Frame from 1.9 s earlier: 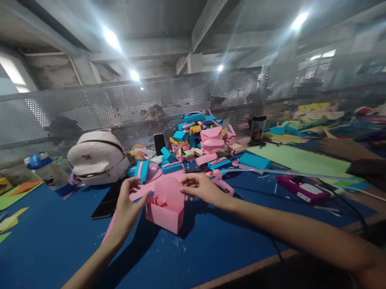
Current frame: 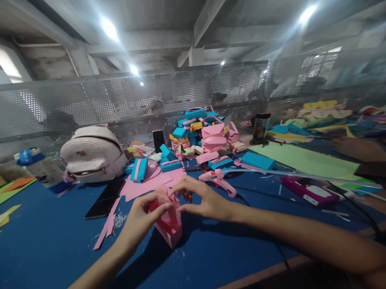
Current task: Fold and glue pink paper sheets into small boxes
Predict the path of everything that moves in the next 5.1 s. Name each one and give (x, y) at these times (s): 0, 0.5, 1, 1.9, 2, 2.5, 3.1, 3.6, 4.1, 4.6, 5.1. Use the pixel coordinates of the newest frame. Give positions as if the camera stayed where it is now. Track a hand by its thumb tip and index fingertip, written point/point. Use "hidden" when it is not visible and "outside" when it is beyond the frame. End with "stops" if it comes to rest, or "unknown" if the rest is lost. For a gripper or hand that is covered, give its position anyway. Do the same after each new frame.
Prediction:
pink paper box: (168, 220) (164, 223) (162, 224) (161, 224) (161, 223) (163, 222) (166, 215) (166, 218) (163, 214) (167, 205) (169, 201)
left hand: (172, 203)/(170, 207) (168, 204)/(163, 211) (172, 201)/(167, 204) (166, 202)/(164, 194) (167, 211)/(166, 204) (166, 206)/(169, 211) (167, 198)/(167, 195) (168, 195)/(168, 200) (166, 183)/(167, 189) (167, 200)/(166, 198) (168, 197)/(165, 205)
right hand: (178, 212)/(171, 194) (178, 200)/(177, 201) (175, 202)/(175, 203) (172, 208)/(169, 207) (172, 207)/(170, 207) (170, 212)/(171, 204) (178, 203)/(175, 204) (176, 199)/(176, 202) (175, 192)/(178, 197) (179, 188)/(182, 190) (170, 177)/(174, 180)

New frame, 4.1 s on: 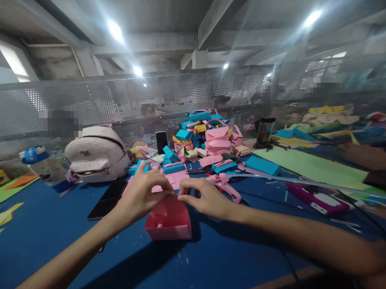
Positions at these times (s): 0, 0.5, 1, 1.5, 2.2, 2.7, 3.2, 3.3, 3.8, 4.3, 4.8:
pink paper box: (169, 218) (172, 208) (174, 204) (167, 199) (160, 194) (163, 192) stops
pink hot glue gun: (223, 182) (223, 182) (223, 182) (223, 182) (221, 182) (213, 174) (206, 172) stops
left hand: (172, 187)/(173, 192) (171, 204)/(170, 201) (173, 200)/(169, 209) (168, 194)/(169, 196) (158, 194)/(163, 187) stops
right hand: (181, 196)/(183, 201) (184, 191)/(188, 194) (175, 180)/(179, 183) (174, 185)/(173, 179) (220, 188)/(220, 182) (208, 174)/(210, 184) (202, 173)/(206, 187) stops

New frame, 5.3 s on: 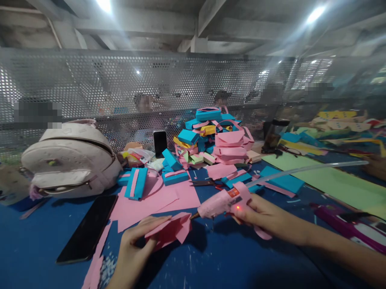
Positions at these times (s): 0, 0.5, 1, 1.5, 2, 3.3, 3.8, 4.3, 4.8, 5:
pink paper box: (171, 230) (171, 229) (171, 229) (170, 229) (169, 229) (170, 229) (168, 234) (172, 235) (179, 245) (180, 251)
pink hot glue gun: (232, 202) (231, 201) (230, 199) (229, 201) (236, 205) (247, 207) stops
left hand: (160, 230)/(169, 220) (160, 230)/(168, 222) (160, 229)/(168, 219) (159, 230)/(167, 220) (158, 229)/(166, 217) (158, 231)/(165, 219) (156, 229)/(158, 222) (158, 232)/(160, 226) (166, 241)/(167, 235) (174, 241)/(170, 235)
right hand: (232, 208)/(238, 223) (230, 207)/(238, 220) (229, 204)/(240, 218) (227, 207)/(237, 219) (235, 205)/(235, 219) (286, 261)/(283, 254) (185, 237)/(184, 210) (180, 223)/(182, 213) (185, 227)/(187, 221) (184, 232)/(188, 227)

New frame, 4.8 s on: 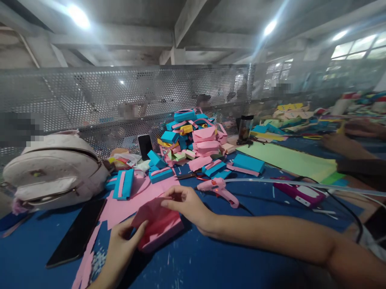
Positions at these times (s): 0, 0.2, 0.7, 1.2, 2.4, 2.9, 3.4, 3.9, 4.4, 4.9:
pink paper box: (159, 223) (160, 227) (152, 228) (150, 227) (152, 230) (152, 231) (153, 233) (153, 232) (152, 232) (150, 234)
right hand: (160, 205)/(163, 201) (159, 208)/(163, 205) (158, 210)/(161, 207) (158, 206)/(159, 207) (158, 211)/(159, 210) (157, 215)/(158, 214) (156, 217)/(157, 217) (156, 217)/(158, 216) (158, 215)/(159, 214) (158, 215)/(160, 216)

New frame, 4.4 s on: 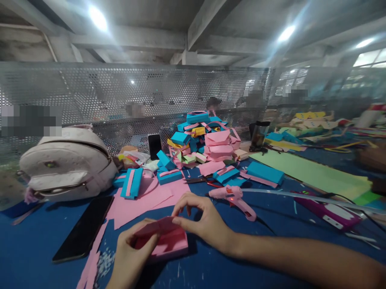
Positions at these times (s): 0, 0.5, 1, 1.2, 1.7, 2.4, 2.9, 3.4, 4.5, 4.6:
right hand: (172, 220)/(174, 219) (173, 220)/(174, 221) (173, 220)/(175, 220) (174, 218)/(176, 220) (175, 217)/(175, 219) (175, 214)/(178, 217) (176, 211)/(179, 215) (177, 206)/(179, 209) (173, 215)/(176, 219) (173, 215)/(176, 220)

